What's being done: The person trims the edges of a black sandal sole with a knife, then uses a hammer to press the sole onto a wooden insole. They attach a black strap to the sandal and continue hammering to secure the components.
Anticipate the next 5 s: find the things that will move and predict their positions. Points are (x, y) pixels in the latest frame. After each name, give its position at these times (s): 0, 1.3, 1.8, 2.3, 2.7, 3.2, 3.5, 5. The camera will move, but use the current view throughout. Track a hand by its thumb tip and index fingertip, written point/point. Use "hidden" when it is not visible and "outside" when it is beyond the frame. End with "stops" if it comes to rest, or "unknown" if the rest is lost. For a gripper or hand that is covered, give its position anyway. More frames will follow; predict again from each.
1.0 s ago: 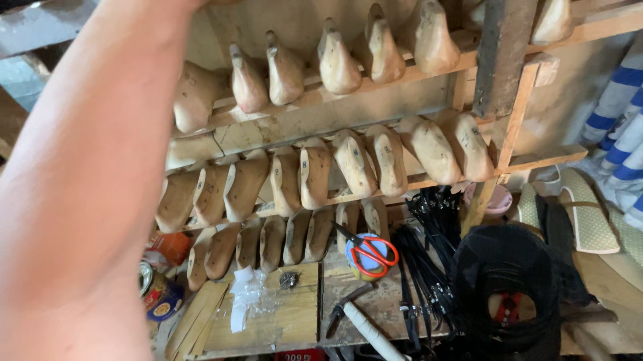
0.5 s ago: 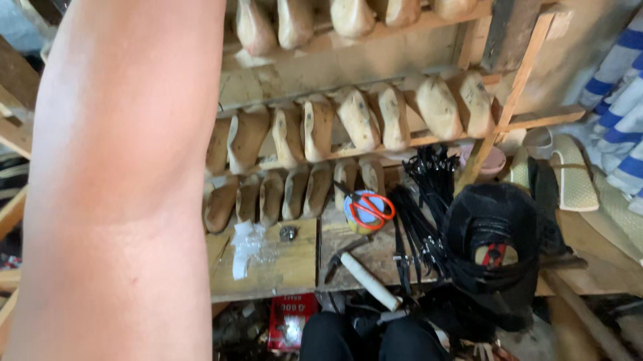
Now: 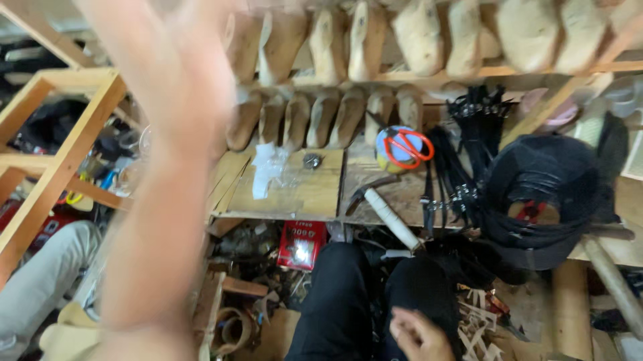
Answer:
black mesh shoe upper: hidden hidden hidden hidden (514, 172) (537, 179) (509, 187) (306, 274)
stack of black shoe uppers: (537, 201) (537, 201) (532, 200) (529, 200) (522, 219) (527, 224) (552, 186) (547, 180)
left hand: (245, 80)/(196, 32) (330, 271)/(322, 263) (330, 278)/(321, 263) (339, 266)/(336, 251) (498, 188)/(491, 192) (516, 167)/(506, 179) (470, 138)/(470, 144) (286, 258)/(297, 235)
right hand: (391, 310)/(399, 289) (495, 214)/(503, 203) (553, 169)/(584, 158) (562, 164)/(566, 154) (529, 195)/(525, 189) (546, 194)/(577, 170) (591, 195)/(604, 168) (453, 305)/(457, 259)

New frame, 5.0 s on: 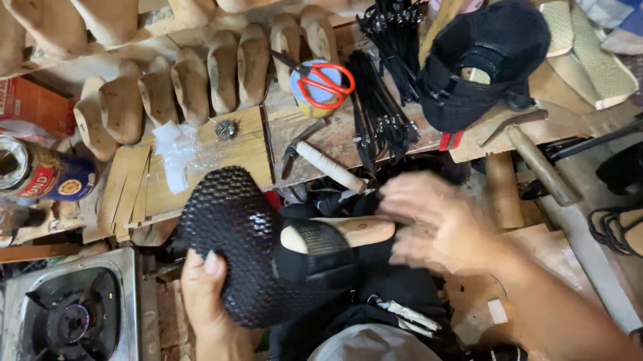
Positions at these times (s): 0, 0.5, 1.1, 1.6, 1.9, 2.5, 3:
black mesh shoe upper: (256, 256) (322, 260) (316, 240) stops
left hand: (214, 258)/(223, 223) (268, 255)/(272, 239) (267, 245)/(273, 236) (278, 242)/(280, 242) (281, 231)/(279, 234) (174, 179)/(163, 173) (165, 156)/(158, 155)
right hand: (410, 236)/(404, 188) (406, 268)/(403, 251) (409, 253)/(399, 241) (387, 238)/(381, 210) (390, 237)/(383, 207) (383, 240)/(383, 201) (398, 238)/(399, 205)

